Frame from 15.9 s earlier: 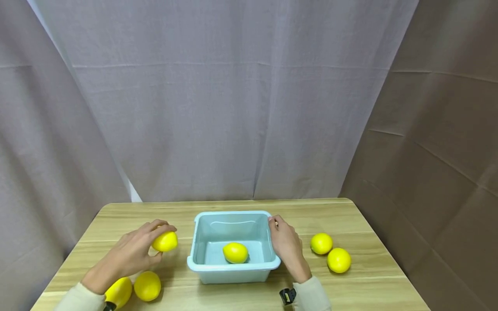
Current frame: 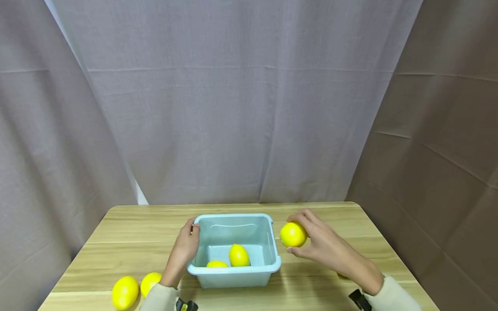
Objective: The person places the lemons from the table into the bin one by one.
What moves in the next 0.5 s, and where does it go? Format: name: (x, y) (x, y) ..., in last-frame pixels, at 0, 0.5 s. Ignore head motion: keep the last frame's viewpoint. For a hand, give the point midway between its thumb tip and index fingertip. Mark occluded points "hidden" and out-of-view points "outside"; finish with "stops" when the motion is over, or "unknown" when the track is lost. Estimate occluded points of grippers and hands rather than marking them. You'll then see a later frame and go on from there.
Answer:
yellow lemon: (293, 235) (279, 235)
right hand: (296, 235) (280, 236)

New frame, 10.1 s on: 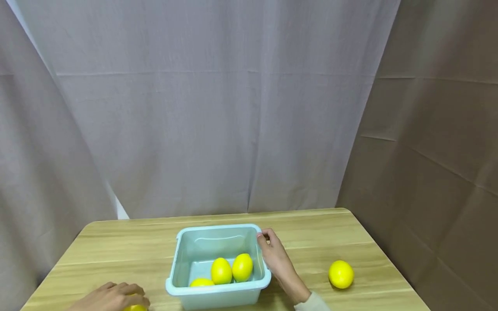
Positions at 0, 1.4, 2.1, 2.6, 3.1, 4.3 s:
yellow lemon: hidden (135, 301) (138, 289) (140, 282) (140, 276) (150, 259)

